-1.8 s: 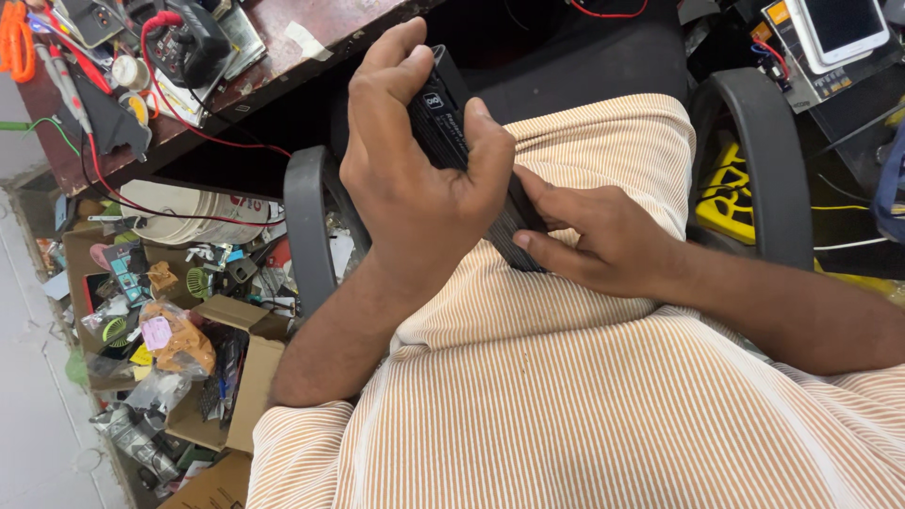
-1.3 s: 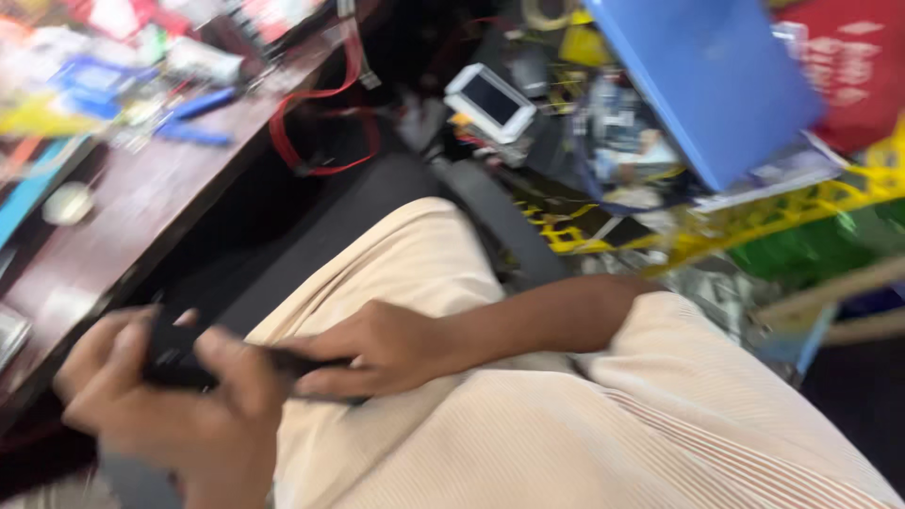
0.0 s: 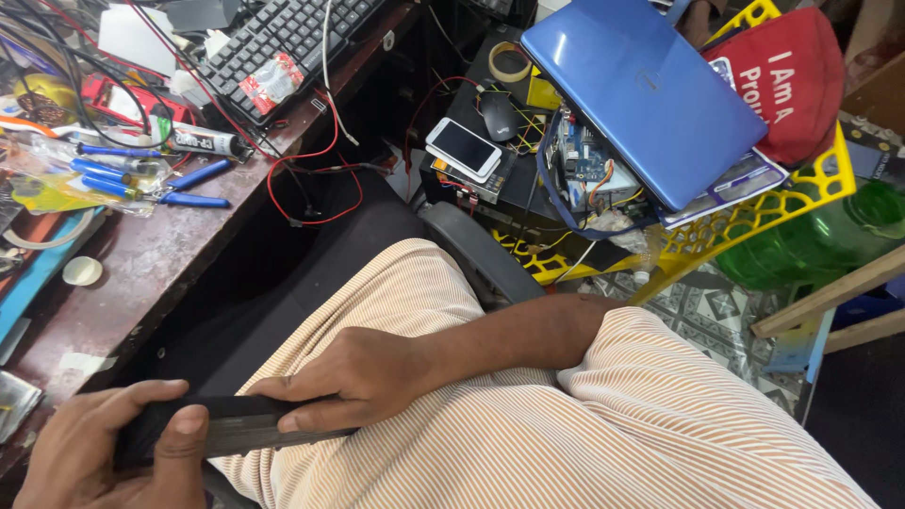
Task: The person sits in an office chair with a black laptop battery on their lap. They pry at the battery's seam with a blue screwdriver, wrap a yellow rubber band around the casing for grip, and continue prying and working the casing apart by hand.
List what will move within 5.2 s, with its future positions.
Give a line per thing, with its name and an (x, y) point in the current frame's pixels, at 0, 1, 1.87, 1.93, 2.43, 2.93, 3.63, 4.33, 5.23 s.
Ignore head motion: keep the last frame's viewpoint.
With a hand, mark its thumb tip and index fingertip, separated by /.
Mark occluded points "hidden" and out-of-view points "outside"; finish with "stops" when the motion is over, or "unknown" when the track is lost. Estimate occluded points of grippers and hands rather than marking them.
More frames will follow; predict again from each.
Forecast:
black laptop battery: (226, 427) (253, 448) (231, 456) (227, 457) (241, 462) (264, 466) (240, 455) (252, 394) (243, 396)
left hand: (205, 397)/(168, 391) (229, 444)/(213, 433) (233, 458)/(249, 426) (234, 456)/(251, 423) (230, 469)/(221, 420) unknown
right hand: (296, 432)/(252, 397) (284, 473)/(249, 422) (284, 467)/(272, 437) (287, 467)/(276, 438) (282, 453)/(253, 427) (225, 445)/(224, 455) (289, 407)/(283, 413) (280, 340)/(300, 378) (260, 370)/(282, 396)

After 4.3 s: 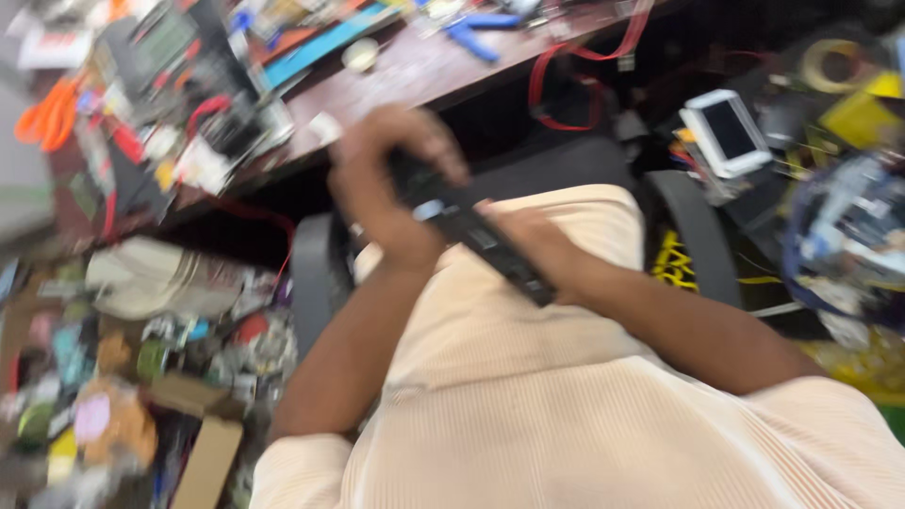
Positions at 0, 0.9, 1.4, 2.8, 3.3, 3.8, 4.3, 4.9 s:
black laptop battery: (474, 230) (458, 228) (443, 216) (410, 245) (426, 243) (490, 202) (491, 192) (501, 183)
left hand: (347, 145)/(429, 163) (554, 284)/(476, 236) (558, 302)/(490, 257) (366, 227)/(361, 206) (388, 209)/(419, 190) (381, 111)/(459, 163) (396, 91)/(466, 156) (420, 112)/(484, 151)
right hand: (488, 204)/(481, 246) (457, 219)/(463, 250) (459, 222)/(453, 249) (453, 238)/(438, 261) (456, 232)/(444, 261) (518, 194)/(508, 229) (519, 195)/(510, 231) (523, 189)/(510, 218)

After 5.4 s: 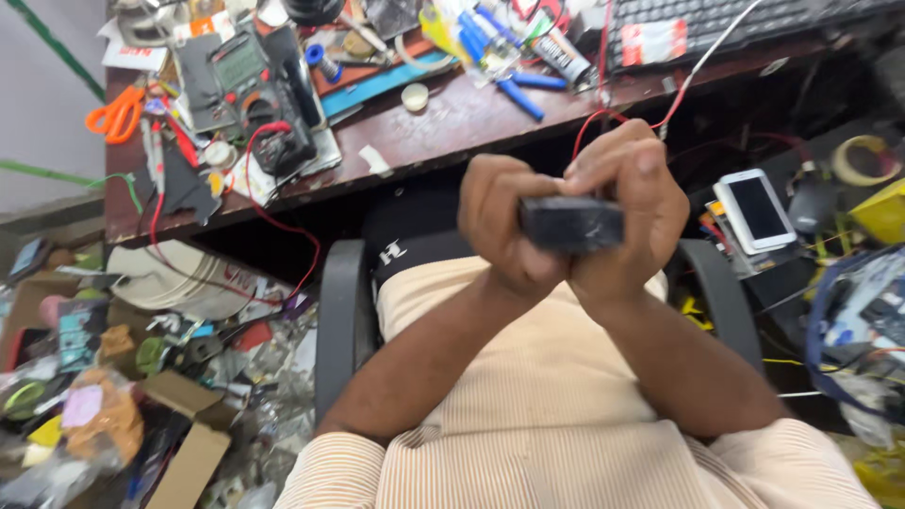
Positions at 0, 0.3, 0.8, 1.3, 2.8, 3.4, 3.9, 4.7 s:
black laptop battery: (571, 225) (615, 262) (641, 259) (668, 253) (517, 382) (522, 377) (542, 374) (540, 380)
left hand: (558, 250)/(554, 194) (634, 342)/(601, 241) (680, 306)/(633, 252) (715, 349)/(671, 269) (513, 399)/(502, 372) (487, 399)/(482, 370) (528, 394)/(520, 361) (523, 403)/(513, 372)
right hand: (666, 170)/(583, 197) (793, 227)/(634, 243) (826, 218)/(670, 243) (838, 298)/(691, 252) (525, 399)/(533, 367) (557, 403)/(568, 357) (552, 399)/(563, 360) (565, 426)/(562, 385)

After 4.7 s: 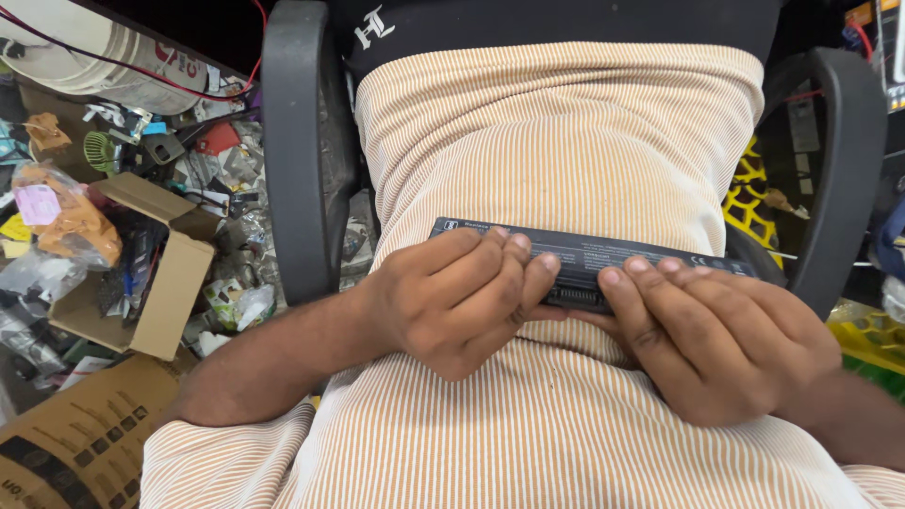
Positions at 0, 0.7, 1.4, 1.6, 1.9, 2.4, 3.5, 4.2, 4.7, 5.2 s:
black laptop battery: (583, 264) (587, 262) (594, 253) (588, 250) (580, 254) (576, 252) (582, 255) (576, 240) (584, 236) (596, 233)
left hand: (555, 295)/(549, 254) (568, 297)/(558, 260) (543, 250)/(540, 226) (554, 254)/(528, 222) (570, 269)/(507, 239) (569, 285)/(505, 256) (568, 278)/(531, 224) (563, 265)/(513, 241) (567, 261)/(508, 243) (581, 280)/(563, 208)
right hand: (603, 322)/(612, 272) (590, 298)/(623, 263) (583, 289)/(625, 250) (579, 285)/(612, 237) (576, 287)/(609, 236) (576, 284)/(594, 231) (594, 292)/(638, 263) (601, 273)/(633, 219) (637, 262)/(689, 184) (661, 260)/(746, 166)

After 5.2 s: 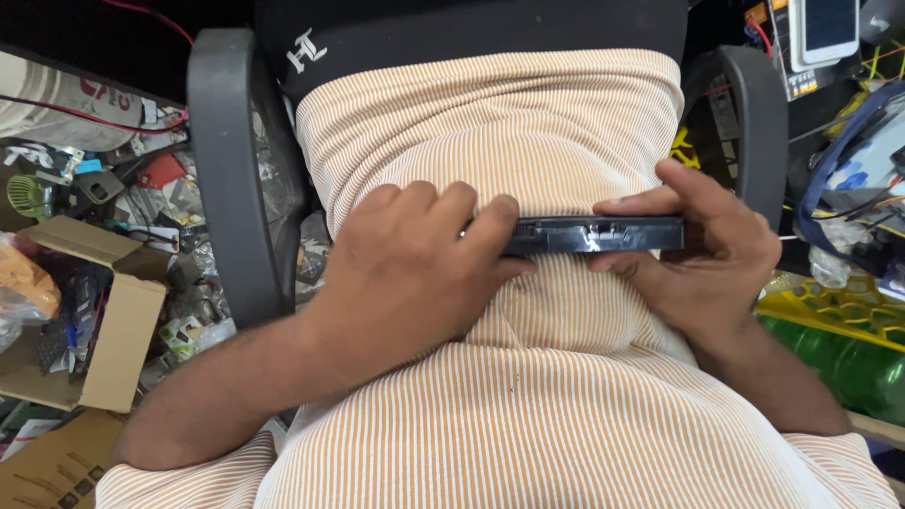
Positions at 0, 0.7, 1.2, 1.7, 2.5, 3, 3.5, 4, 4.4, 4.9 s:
black laptop battery: (537, 236) (511, 247) (461, 226) (493, 241) (503, 246) (508, 246) stops
blue precision screwdriver: hidden hidden hidden hidden (721, 212) (690, 152) (668, 155) (694, 205) (733, 182) (719, 188)
left hand: (527, 283)/(501, 215) (556, 277)/(514, 255) (512, 249)/(455, 240) (505, 243)/(478, 255) (575, 250)/(512, 230) (567, 263)/(511, 228) (565, 267)/(525, 235) (561, 275)/(525, 263) (552, 274)/(521, 258) (563, 273)/(522, 261)

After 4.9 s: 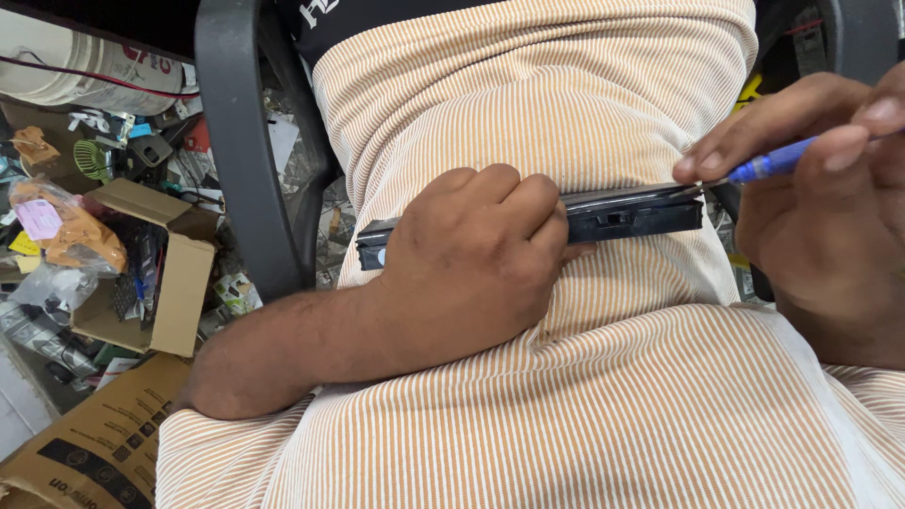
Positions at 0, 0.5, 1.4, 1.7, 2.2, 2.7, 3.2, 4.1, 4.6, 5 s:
black laptop battery: (530, 226) (532, 224) (529, 213) (519, 200) (514, 219) (513, 222) (516, 218) (511, 219) stops
blue precision screwdriver: (785, 160) (718, 259) (730, 248) (718, 230) (805, 256) (793, 235) (835, 236) (805, 174) (784, 172) (775, 181)
left hand: (585, 255)/(540, 240) (568, 241)/(538, 223) (580, 225)/(572, 183) (577, 217)/(573, 188) (564, 240)/(556, 225) (567, 237)/(553, 232) (572, 213)/(559, 211) (575, 216)/(549, 223) (561, 230)/(536, 238) (560, 230)/(531, 246)
right hand: (843, 141)/(815, 128) (605, 252)/(692, 235) (597, 234)/(707, 234) (595, 233)/(686, 226) (635, 268)/(735, 236) (660, 259)/(748, 224) (850, 270)/(887, 218) (801, 176)/(827, 171) (786, 164)/(799, 180) (791, 166)/(791, 183)

